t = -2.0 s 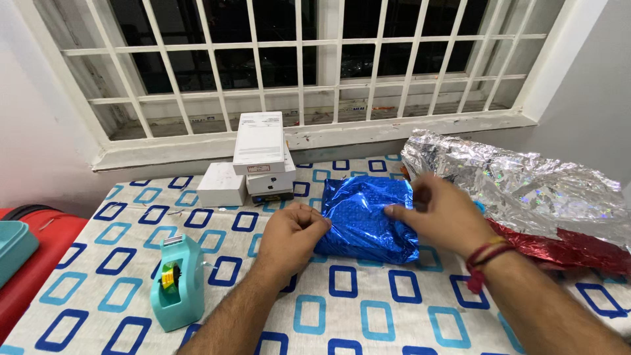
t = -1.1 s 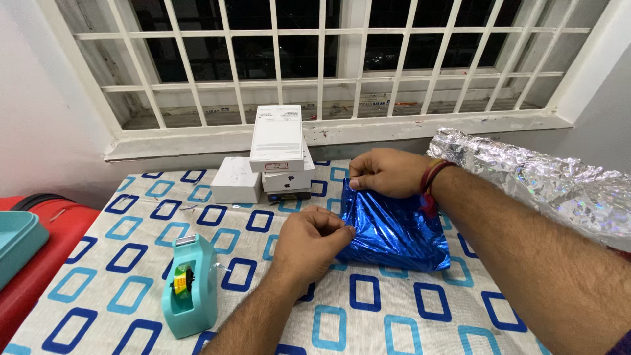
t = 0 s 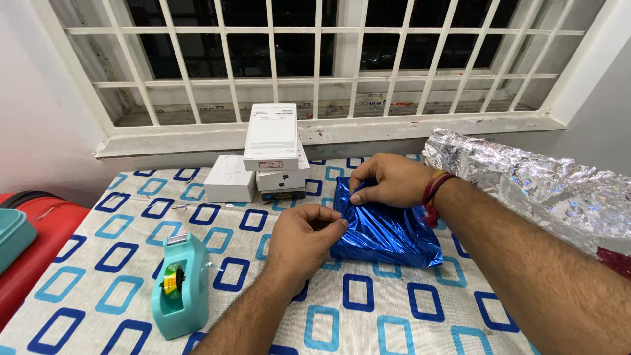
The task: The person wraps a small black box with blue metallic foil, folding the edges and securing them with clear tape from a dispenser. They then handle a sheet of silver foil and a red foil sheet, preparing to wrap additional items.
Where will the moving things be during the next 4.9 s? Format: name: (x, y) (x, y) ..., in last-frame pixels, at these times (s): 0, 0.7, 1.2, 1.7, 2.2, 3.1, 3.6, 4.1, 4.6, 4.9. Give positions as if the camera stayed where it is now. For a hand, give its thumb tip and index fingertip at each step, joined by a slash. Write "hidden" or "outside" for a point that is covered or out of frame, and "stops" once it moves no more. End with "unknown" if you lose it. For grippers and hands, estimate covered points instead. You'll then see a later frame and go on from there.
box wrapped in blue foil: (385, 226) (382, 229) (382, 234) (384, 225) (378, 226) (380, 227) (374, 227) stops
left hand: (346, 226)/(342, 224) (343, 228)/(336, 205) (339, 229)/(339, 193) (345, 222)/(344, 222) (344, 223)/(348, 207) (336, 222)/(346, 216) (335, 220)/(341, 206) (334, 220)/(345, 210) (357, 229)/(344, 214) (351, 224)/(346, 212)
right hand: (351, 203)/(356, 205) (344, 206)/(352, 197) (342, 208)/(351, 198) (367, 177)/(378, 184) (404, 216)/(412, 183) (408, 200)/(410, 195) (357, 236)/(352, 209) (373, 218)/(369, 201) (386, 251)/(399, 248) (387, 252)/(399, 244)

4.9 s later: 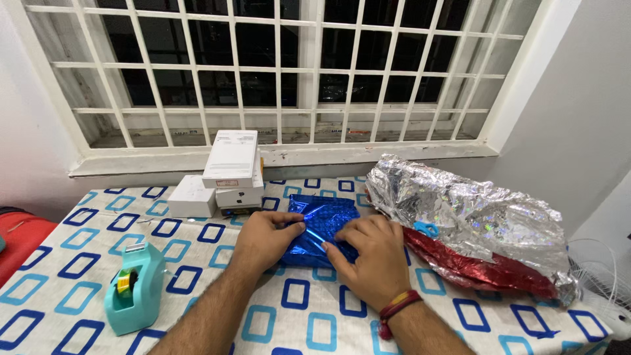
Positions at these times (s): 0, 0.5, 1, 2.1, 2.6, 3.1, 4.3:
teal tape dispenser: (134, 289) (134, 289) (134, 289) (134, 289) (134, 289) (134, 282) (139, 277)
left hand: (303, 228)/(301, 219) (300, 225)/(300, 218) (296, 221)/(298, 219) (128, 253)/(112, 266) (130, 248)/(131, 255) (125, 244)/(137, 241) (135, 230)/(143, 230)
right hand: (327, 249)/(339, 242) (306, 218)/(302, 209) (302, 222)/(302, 216) stops

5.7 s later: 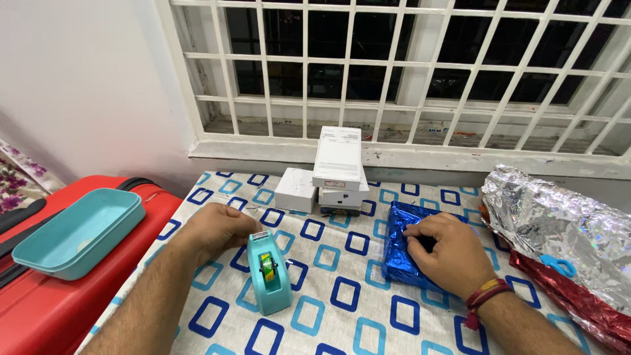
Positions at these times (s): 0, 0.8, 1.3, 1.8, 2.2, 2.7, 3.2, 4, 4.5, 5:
box wrapped in blue foil: (419, 247) (424, 249) (422, 251) (429, 250) (435, 252) (428, 251) (427, 254) (431, 255) (428, 256) (424, 252)
left hand: (258, 223)/(259, 228) (400, 239)/(400, 243) (408, 254)/(403, 219) (409, 245)/(396, 205) (408, 240)/(389, 195) (402, 237)/(385, 192) (401, 231)/(392, 189) (401, 228)/(409, 213) (401, 229)/(406, 218) (400, 229)/(400, 193)
right hand: (407, 240)/(407, 234) (421, 232)/(410, 233) (440, 219)/(417, 202) (450, 205)/(435, 189) (440, 212)/(434, 205) (414, 243)/(400, 223) (413, 244)/(413, 188) (418, 215)/(414, 209) (426, 224)/(415, 222) (431, 233)/(410, 224)

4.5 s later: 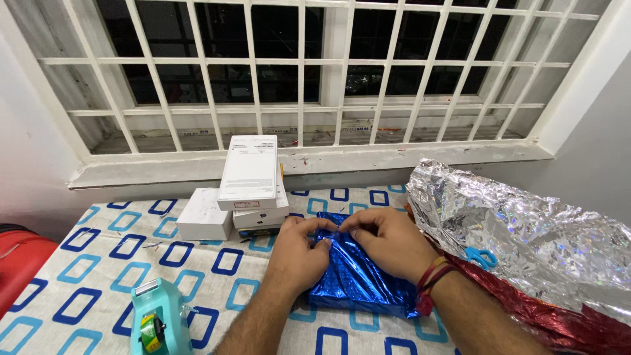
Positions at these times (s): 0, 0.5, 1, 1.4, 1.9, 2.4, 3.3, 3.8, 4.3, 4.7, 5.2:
teal tape dispenser: (160, 324) (160, 324) (160, 324) (160, 324) (160, 324) (160, 324) (156, 317) (205, 297) (208, 293) (203, 294) (202, 292)
left hand: (329, 243)/(334, 229) (328, 244)/(325, 204) (326, 242)/(332, 223) (327, 239)/(336, 224) (337, 237)/(325, 207) (331, 238)/(317, 205) (186, 348)/(103, 280) (205, 283)/(206, 247) (224, 267)/(218, 262) (224, 265)/(228, 263) (222, 259)/(227, 262)
right hand: (354, 234)/(343, 233) (359, 244)/(338, 237) (359, 244)/(338, 237) (359, 234)/(342, 229) (399, 232)/(399, 219) (397, 234)/(398, 209) (299, 272)/(295, 264) (292, 280)/(289, 270) (285, 280)/(281, 272) (284, 280)/(280, 272) (251, 268)/(255, 254)

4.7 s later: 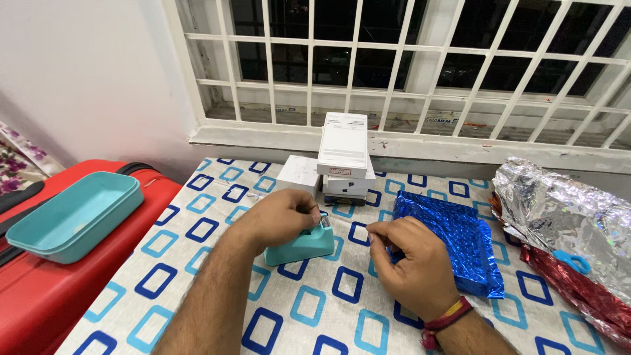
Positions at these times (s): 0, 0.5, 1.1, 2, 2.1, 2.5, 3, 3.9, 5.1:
box wrapped in blue foil: (446, 243) (446, 243) (446, 243) (446, 243) (446, 243) (446, 243) (446, 243) (453, 244) (437, 220)
left hand: (319, 221)/(320, 221) (319, 216)/(320, 220) (314, 214)/(315, 199) (325, 221)/(321, 214) (324, 220)/(318, 214) (326, 223)/(321, 220) (320, 209)/(317, 205) (449, 239)/(398, 191) (447, 238)/(450, 233)
right hand: (373, 241)/(370, 233) (345, 226)/(347, 216) (324, 220)/(323, 223) (340, 213)/(338, 220) (339, 213)/(337, 221) (338, 216)/(337, 225) (417, 185)/(402, 198) (495, 210)/(488, 202) (517, 209)/(497, 222)

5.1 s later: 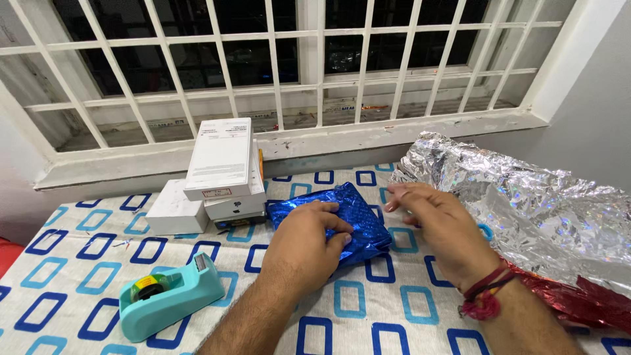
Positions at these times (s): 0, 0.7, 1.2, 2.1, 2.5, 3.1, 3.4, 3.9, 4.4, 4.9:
box wrapped in blue foil: (333, 223) (327, 224) (328, 225) (330, 225) (329, 227) (333, 241) (336, 229) (343, 218) (351, 201) (338, 218)
left hand: (346, 241)/(350, 233) (353, 245)/(353, 220) (352, 243)/(355, 231) (352, 244)/(353, 228) (358, 261)/(354, 232) (312, 225)/(313, 204) (311, 237)/(318, 207) (293, 261)/(324, 219) (318, 217)/(304, 185) (309, 211)/(283, 185)
right hand: (407, 194)/(392, 210) (374, 218)/(367, 227) (374, 211)/(370, 224) (394, 227)/(371, 221) (391, 230)/(371, 226) (363, 279)/(349, 215) (374, 246)/(363, 216) (382, 244)/(371, 212) (387, 218)/(394, 170) (378, 220)/(382, 190)

